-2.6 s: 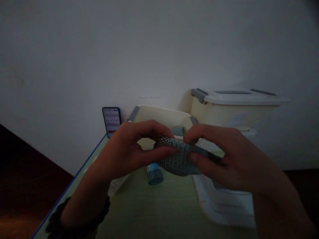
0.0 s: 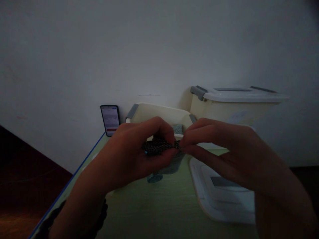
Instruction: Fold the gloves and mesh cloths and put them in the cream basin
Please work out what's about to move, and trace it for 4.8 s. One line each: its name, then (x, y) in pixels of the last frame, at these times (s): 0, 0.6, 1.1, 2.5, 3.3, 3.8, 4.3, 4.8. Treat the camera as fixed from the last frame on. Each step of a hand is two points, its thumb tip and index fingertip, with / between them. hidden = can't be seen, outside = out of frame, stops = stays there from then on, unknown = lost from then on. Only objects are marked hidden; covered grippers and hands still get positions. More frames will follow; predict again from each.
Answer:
grey-green mesh cloth: (165, 151) (165, 147) (166, 148) (177, 153) (185, 172) (183, 145) (179, 140) (183, 130)
left hand: (171, 151)/(170, 145) (171, 150)/(175, 143) (171, 151)/(176, 142) (169, 154)/(172, 143) (169, 156)/(175, 146) (170, 139)/(165, 129) (167, 136)/(164, 129) (161, 133)/(160, 122)
right hand: (187, 153)/(180, 148) (188, 149)/(174, 144) (184, 146)/(182, 142) (177, 158)/(178, 156) (194, 175)/(182, 164) (187, 149)/(178, 142) (181, 142)/(185, 132) (190, 132)/(198, 125)

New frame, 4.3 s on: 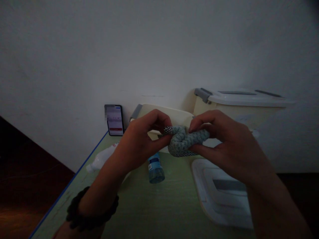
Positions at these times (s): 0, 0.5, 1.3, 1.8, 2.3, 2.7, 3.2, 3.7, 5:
grey-green mesh cloth: (184, 141) (188, 132) (181, 121) (172, 136) (175, 121) (175, 118) (168, 139) (159, 138) (157, 130)
cream basin with grey latches: (165, 127) (165, 127) (166, 131) (167, 127) (167, 130) (167, 130) (168, 130) (168, 130) (167, 119)
left hand: (172, 137)/(169, 130) (167, 134)/(166, 123) (147, 121)/(136, 108) (150, 129)/(142, 107) (139, 124)/(135, 118) (143, 122)/(139, 125) (143, 123)/(139, 124) (143, 124)/(140, 125) (140, 114)/(138, 113)
right hand: (186, 144)/(191, 134) (195, 134)/(204, 127) (193, 124)/(192, 120) (185, 138)/(182, 134) (182, 128)/(191, 127) (185, 123)/(194, 120) (174, 136)/(176, 128) (165, 140)/(164, 127) (167, 140)/(169, 129)

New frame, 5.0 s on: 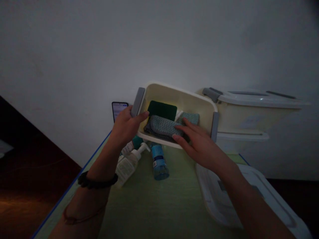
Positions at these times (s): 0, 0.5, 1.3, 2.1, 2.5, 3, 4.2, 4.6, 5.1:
grey-green mesh cloth: (163, 128) (159, 116) (159, 117) hidden hidden hidden hidden hidden hidden
cream basin with grey latches: (174, 118) (162, 104) (164, 112) (167, 126) stops
blue-labelled bottle: (159, 161) (159, 161) (159, 161) (159, 161) (155, 159) (168, 173) (172, 182) (170, 182) (175, 193)
left hand: (148, 112)/(145, 111) (134, 104)/(135, 106) (134, 108)/(132, 109) (145, 110)/(142, 118) (145, 109)/(137, 105) (144, 110)/(140, 108) (152, 160)/(160, 157) (153, 162)/(151, 148) (155, 160)/(153, 170)
right hand: (174, 138)/(175, 127) (182, 131)/(184, 112) (189, 126)/(189, 122) (167, 153)/(171, 149) (150, 171)/(158, 149) (174, 183)/(166, 173) (175, 208)/(169, 189) (173, 206)/(170, 195) (181, 223)/(172, 202)

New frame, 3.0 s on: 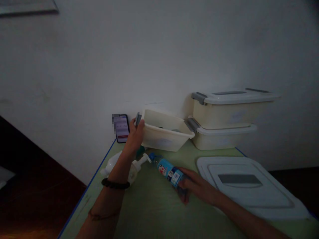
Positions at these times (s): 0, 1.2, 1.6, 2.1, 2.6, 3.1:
blue-labelled bottle: (170, 173) (174, 180) (172, 180) (179, 190) (178, 193) (176, 194)
left hand: (143, 120)/(138, 118) (155, 163)/(162, 160) (155, 165)/(153, 153) (157, 163)/(157, 173) (157, 163)/(155, 175) (154, 162)/(152, 175)
right hand: (177, 183)/(169, 175) (180, 204)/(173, 189) (178, 203)/(175, 194) (187, 217)/(178, 201) (187, 222)/(179, 204) (185, 228)/(174, 203)

